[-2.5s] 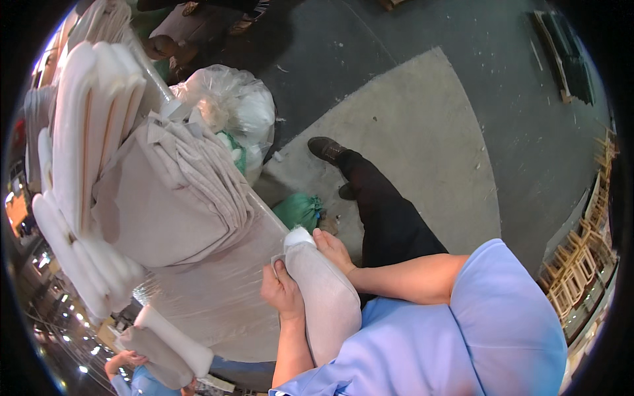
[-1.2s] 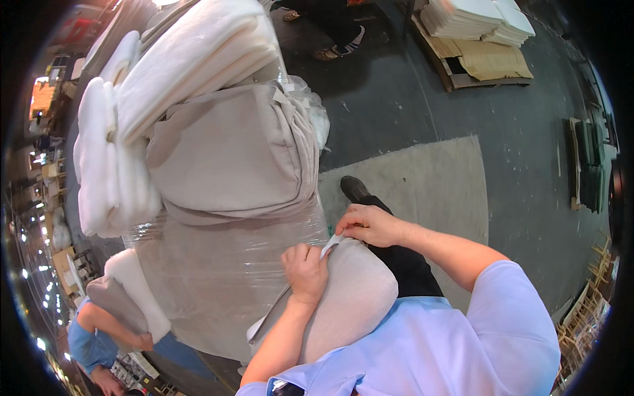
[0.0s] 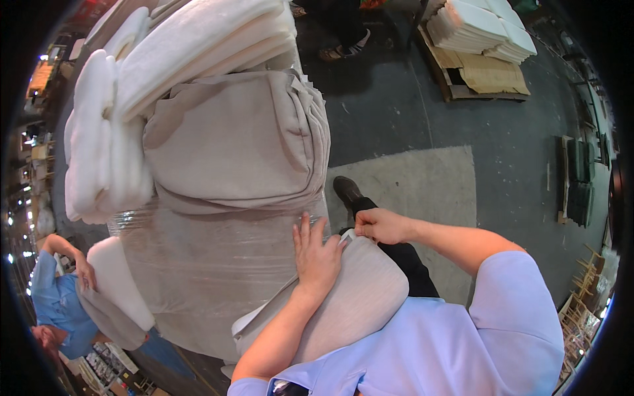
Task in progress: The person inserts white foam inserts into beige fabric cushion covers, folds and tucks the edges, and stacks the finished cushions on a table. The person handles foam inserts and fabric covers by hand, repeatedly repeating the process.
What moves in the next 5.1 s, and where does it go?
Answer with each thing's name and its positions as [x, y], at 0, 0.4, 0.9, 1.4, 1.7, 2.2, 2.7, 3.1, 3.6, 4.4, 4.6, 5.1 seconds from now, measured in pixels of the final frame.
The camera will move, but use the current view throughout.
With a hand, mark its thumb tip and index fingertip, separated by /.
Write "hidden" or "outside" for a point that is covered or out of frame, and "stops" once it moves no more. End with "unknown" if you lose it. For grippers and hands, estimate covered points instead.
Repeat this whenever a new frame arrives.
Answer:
beige fabric cushion with foam insert: [342, 302] [347, 304] [351, 300] [350, 302] [354, 306] [343, 305] [349, 306] [340, 296] [310, 295] [297, 296] [288, 294] [288, 298]
left hand: [343, 244]/[337, 240] [345, 238]/[339, 235] [345, 238]/[338, 239] [346, 238]/[337, 241] [344, 237]/[342, 230] [340, 243]/[343, 242] [343, 237]/[348, 208] [332, 231]/[333, 210] [243, 346]/[231, 341] [213, 328]/[229, 309] [246, 350]/[256, 316] [291, 325]/[287, 310]
right hand: [354, 232]/[360, 236] [356, 229]/[358, 233] [355, 229]/[357, 233] [354, 233]/[359, 235] [351, 241]/[353, 242] [360, 227]/[358, 238] [345, 244]/[358, 249] [331, 242]/[335, 239] [343, 245]/[348, 223] [324, 250]/[334, 260] [336, 245]/[337, 256] [345, 253]/[341, 253]

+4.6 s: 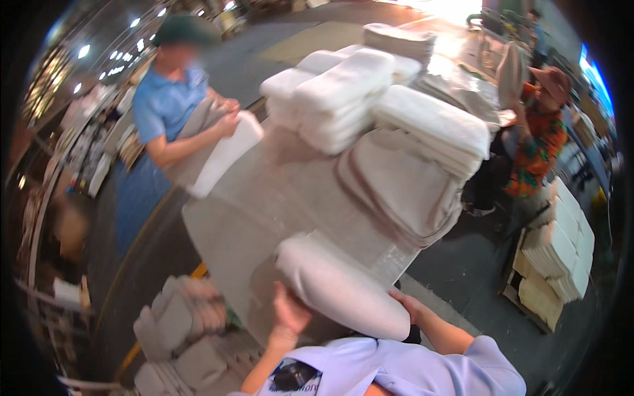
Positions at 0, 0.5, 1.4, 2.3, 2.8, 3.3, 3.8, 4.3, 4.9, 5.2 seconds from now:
beige fabric cushion with foam insert: [339, 285] [335, 287] [270, 343] [305, 343] [304, 338] [306, 341] [308, 338] [308, 336] [323, 372] [325, 377]
left hand: [278, 281]/[304, 275] [334, 297]/[329, 291] [251, 362]/[249, 338] [265, 357]/[280, 340] [366, 349]/[361, 341] [350, 353]/[353, 341] [355, 341]/[351, 337] [361, 337]/[356, 334] [370, 355]/[362, 353] [368, 349]/[362, 349]
right hand: [389, 290]/[377, 299] [388, 298]/[379, 301] [416, 341]/[413, 341] [347, 345]/[340, 344] [345, 341]/[338, 337] [352, 343]/[344, 343] [357, 340]/[349, 340] [362, 337]/[358, 335] [371, 352]/[360, 348] [366, 343]/[355, 343]

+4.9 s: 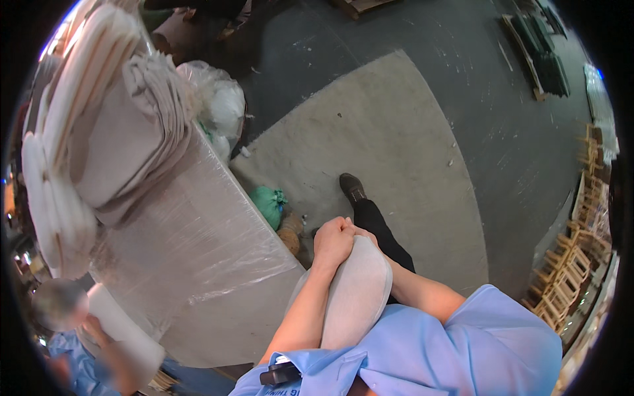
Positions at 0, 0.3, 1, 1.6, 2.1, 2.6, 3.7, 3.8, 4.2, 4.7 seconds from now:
beige fabric cushion with foam insert: [355, 295] [363, 295] [323, 300] [331, 299] [328, 303] [335, 296] [256, 275] [250, 265] [242, 260] [257, 263]
left hand: [352, 225]/[346, 233] [341, 227]/[339, 233] [324, 237]/[323, 247] [303, 203]/[306, 198] [308, 304]/[314, 280] [296, 289]/[293, 283] [226, 285]/[238, 282] [224, 277]/[233, 277] [215, 284]/[215, 290] [244, 295]/[260, 295]
right hand: [349, 218]/[338, 232] [334, 218]/[330, 232] [335, 224]/[330, 231] [340, 223]/[323, 248] [343, 224]/[324, 223] [312, 236]/[288, 223] [175, 217]/[177, 225] [168, 209]/[175, 216] [181, 243]/[187, 224] [186, 255]/[200, 247]

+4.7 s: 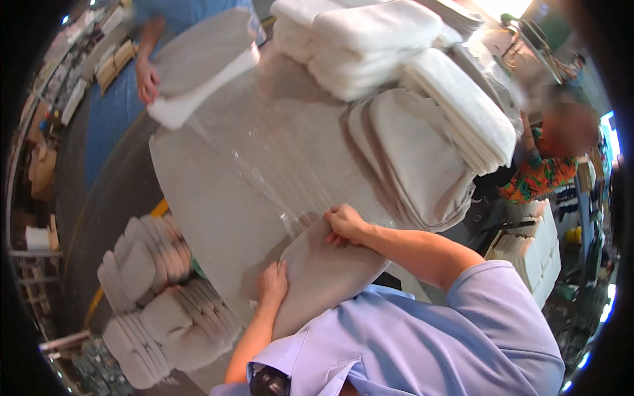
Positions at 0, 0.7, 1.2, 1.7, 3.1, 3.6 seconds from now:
left hand: [285, 258]/[280, 267] [270, 280]/[262, 283] [274, 276]/[266, 277] [298, 265]/[289, 260] [241, 312]/[259, 304] [305, 309]/[295, 280]
right hand: [327, 212]/[327, 220] [365, 190]/[358, 188] [379, 223]/[363, 225] [358, 256]/[354, 249] [381, 207]/[359, 228] [392, 214]/[370, 215]

